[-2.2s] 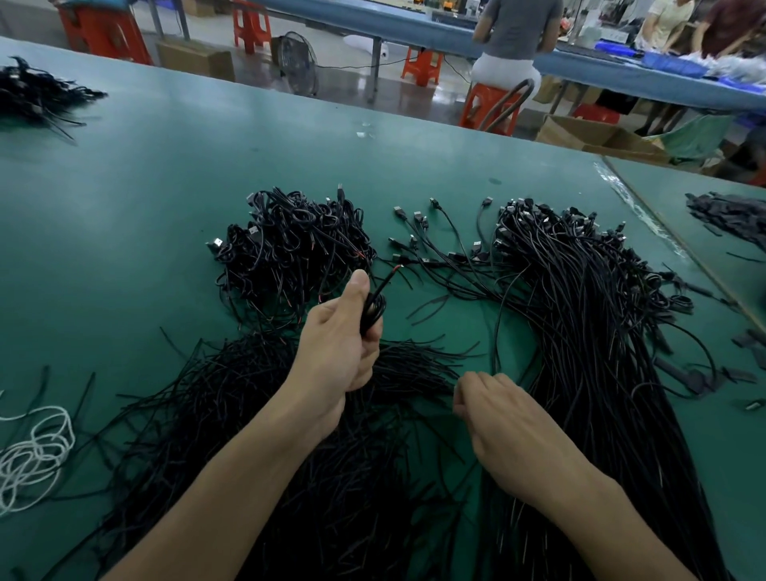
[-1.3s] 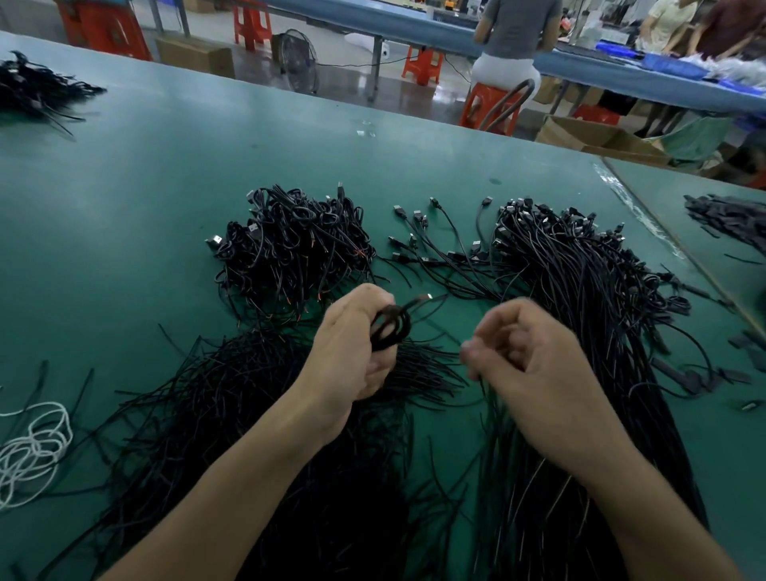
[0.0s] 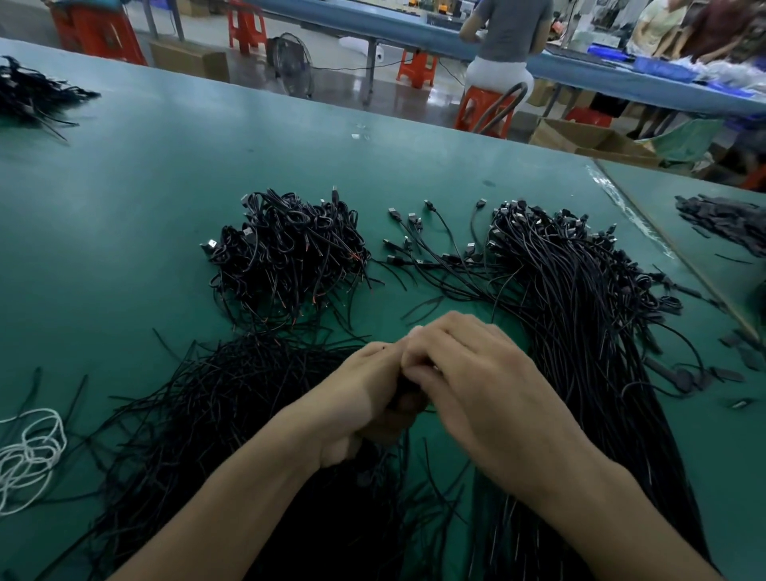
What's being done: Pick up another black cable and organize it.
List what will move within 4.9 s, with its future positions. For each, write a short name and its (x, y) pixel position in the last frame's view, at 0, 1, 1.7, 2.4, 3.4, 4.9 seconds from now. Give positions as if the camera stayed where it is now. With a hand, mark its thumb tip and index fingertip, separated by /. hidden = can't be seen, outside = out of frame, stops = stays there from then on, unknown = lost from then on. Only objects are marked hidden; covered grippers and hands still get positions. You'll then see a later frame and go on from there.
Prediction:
black USB cable: (402, 386) (407, 387) (442, 324) (449, 312) (438, 338) hidden
left hand: (424, 334)/(409, 392) (435, 372)/(445, 370) (416, 315)/(441, 274) (457, 345)/(427, 339) (434, 351)/(440, 327) (379, 255)/(397, 272)
right hand: (415, 368)/(411, 376) (442, 361)/(437, 364) (439, 330)/(427, 354) (452, 321)/(445, 339) (446, 343)/(430, 356) (418, 333)/(419, 354)

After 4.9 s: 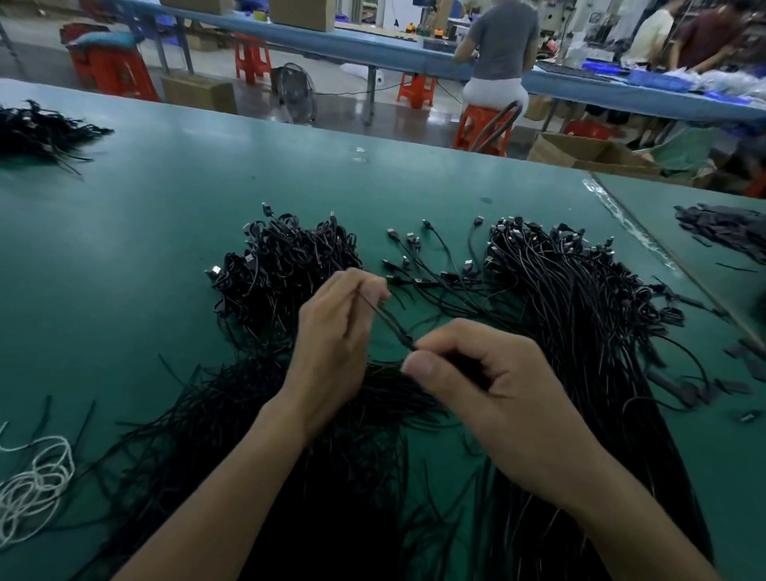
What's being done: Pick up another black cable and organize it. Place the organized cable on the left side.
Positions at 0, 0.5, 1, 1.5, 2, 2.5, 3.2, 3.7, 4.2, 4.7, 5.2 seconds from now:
black USB cable: (393, 326) (421, 344) (417, 304) (387, 381) (354, 367) (399, 394) (405, 407) (403, 418) (378, 348) (355, 343) (390, 360)
left hand: (371, 279)/(388, 295) (396, 323)/(359, 361) (403, 329)/(364, 390) (368, 303)/(400, 302) (384, 287)/(382, 357) (414, 329)/(422, 408) (421, 347)/(410, 417) (416, 334)/(391, 408) (374, 307)/(388, 375) (350, 296)/(362, 358) (390, 321)/(411, 385)
right hand: (403, 357)/(406, 377) (455, 383)/(448, 339) (482, 333)/(460, 320) (403, 406)/(388, 420) (399, 355)/(384, 381) (418, 352)/(422, 359) (413, 383)/(417, 387) (412, 373)/(417, 375) (450, 323)/(429, 354) (429, 402)/(428, 403) (473, 331)/(472, 340)

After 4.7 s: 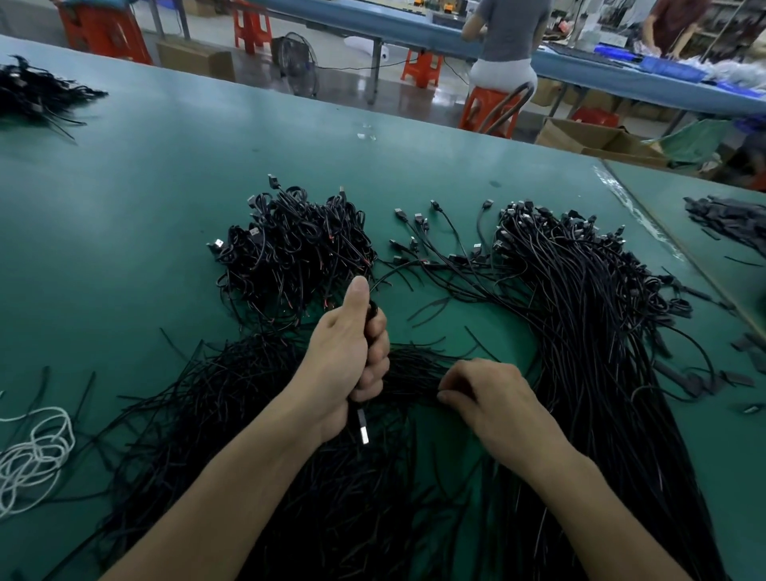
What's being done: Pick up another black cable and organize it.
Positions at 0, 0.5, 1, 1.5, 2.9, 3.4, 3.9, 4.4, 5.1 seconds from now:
black USB cable: (369, 323) (405, 342) (404, 333) (385, 404) (393, 385) (447, 307) (431, 327) (444, 327) (443, 338)
left hand: (364, 275)/(376, 339) (405, 302)/(427, 368) (384, 278)/(445, 310) (420, 332)/(411, 382) (434, 380)/(430, 367) (430, 318)/(437, 298) (388, 277)/(436, 284) (454, 344)/(425, 337) (452, 356)/(446, 334)
right hand: (438, 386)/(436, 387) (492, 315)/(490, 324) (419, 349)/(411, 357) (427, 364)/(414, 371) (435, 353)/(434, 360) (452, 320)/(443, 337) (434, 338)/(424, 356) (456, 321)/(450, 337) (440, 359)/(420, 370)

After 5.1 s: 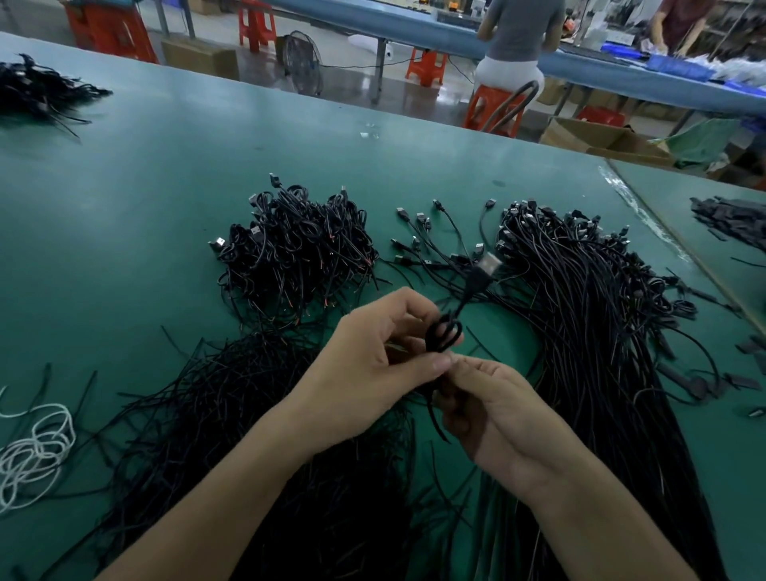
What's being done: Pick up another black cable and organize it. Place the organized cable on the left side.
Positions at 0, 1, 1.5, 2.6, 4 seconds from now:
black USB cable: (443, 338) (289, 205) hidden hidden hidden
black USB cable: (461, 237) (485, 289) (413, 292) (336, 261) (375, 343)
left hand: (452, 357)/(445, 334) (307, 199)/(297, 174) (352, 259)/(370, 288) (293, 213)/(364, 218) (403, 262)/(453, 306)
right hand: (439, 359)/(420, 370) (486, 293)/(471, 308) (488, 310)/(463, 336) (458, 342)/(457, 371) (405, 345)/(403, 385)

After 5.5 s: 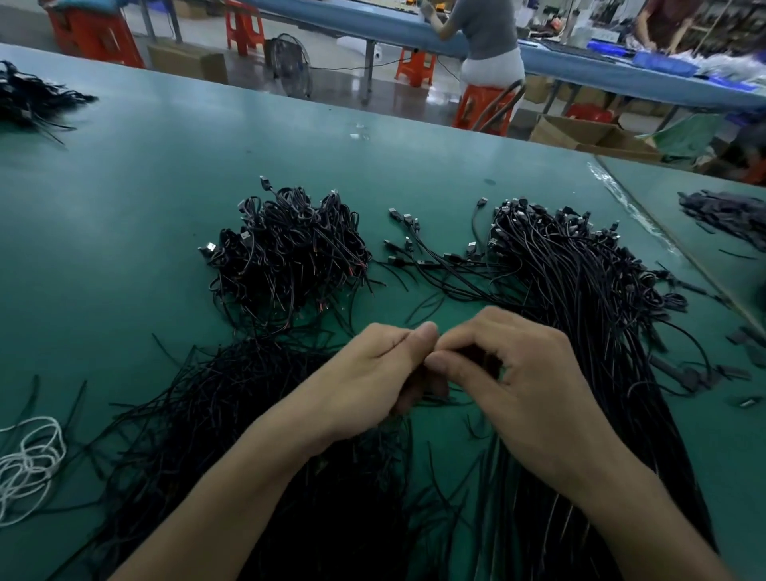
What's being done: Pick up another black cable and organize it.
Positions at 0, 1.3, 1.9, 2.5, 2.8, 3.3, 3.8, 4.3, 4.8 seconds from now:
black USB cable: (419, 381) (370, 310) (406, 347) (388, 322) (389, 321) (390, 394) (407, 397) (402, 411) (434, 312)
black twist tie: hidden hidden (451, 305) (403, 337) (403, 339) hidden hidden hidden hidden
left hand: (437, 318)/(439, 398) (362, 274)/(373, 343) (413, 317)/(423, 388) (381, 268)/(444, 296) (368, 272)/(432, 315) (416, 354)/(409, 393) (456, 442)/(451, 434) (430, 395)/(436, 408) (432, 324)/(435, 308)
right hand: (431, 354)/(432, 364) (415, 448)/(440, 464) (434, 315)/(454, 283) (408, 345)/(394, 327) (417, 345)/(413, 339) (402, 377)/(397, 376) (411, 389)/(402, 385) (420, 373)/(421, 376) (443, 318)/(462, 322)

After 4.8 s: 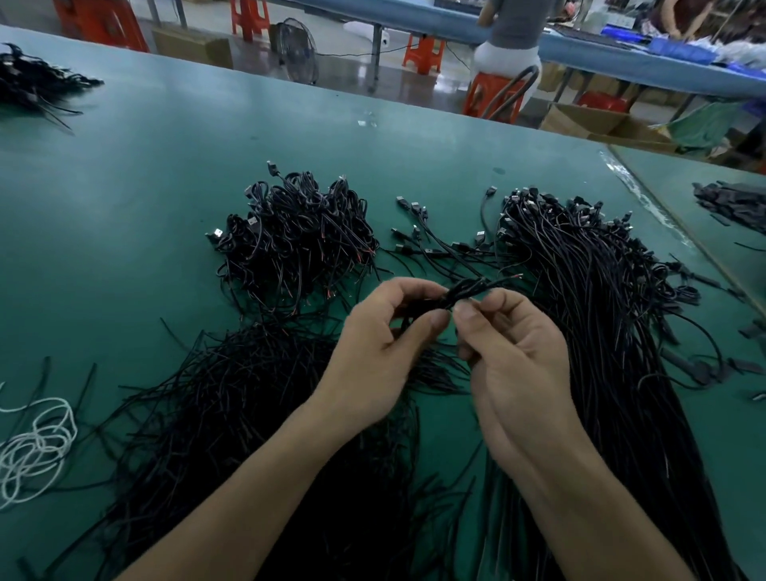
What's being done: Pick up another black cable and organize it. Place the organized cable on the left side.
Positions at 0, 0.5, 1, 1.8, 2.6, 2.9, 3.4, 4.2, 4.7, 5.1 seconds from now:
black USB cable: (445, 300) (445, 323) (451, 314) (442, 363) (368, 271) (320, 182) hidden hidden hidden hidden
black USB cable: hidden hidden hidden hidden hidden hidden (565, 308) (394, 313) (433, 313) (453, 300)
left hand: (442, 312)/(446, 296) (412, 302)/(447, 291) (459, 352)/(439, 338) (462, 338)/(421, 318) (378, 270)/(382, 266) (336, 182)/(324, 145) (367, 200)/(359, 209) (385, 269)/(402, 279) (424, 308)/(387, 341) (441, 310)/(379, 348)
right hand: (454, 306)/(474, 309) (441, 336)/(464, 321) (455, 315)/(490, 322) (443, 336)/(482, 339) (475, 336)/(476, 334) (509, 360)/(512, 341) (549, 344)/(561, 329) (420, 330)/(419, 350) (457, 364)/(454, 330) (512, 279)/(484, 302)

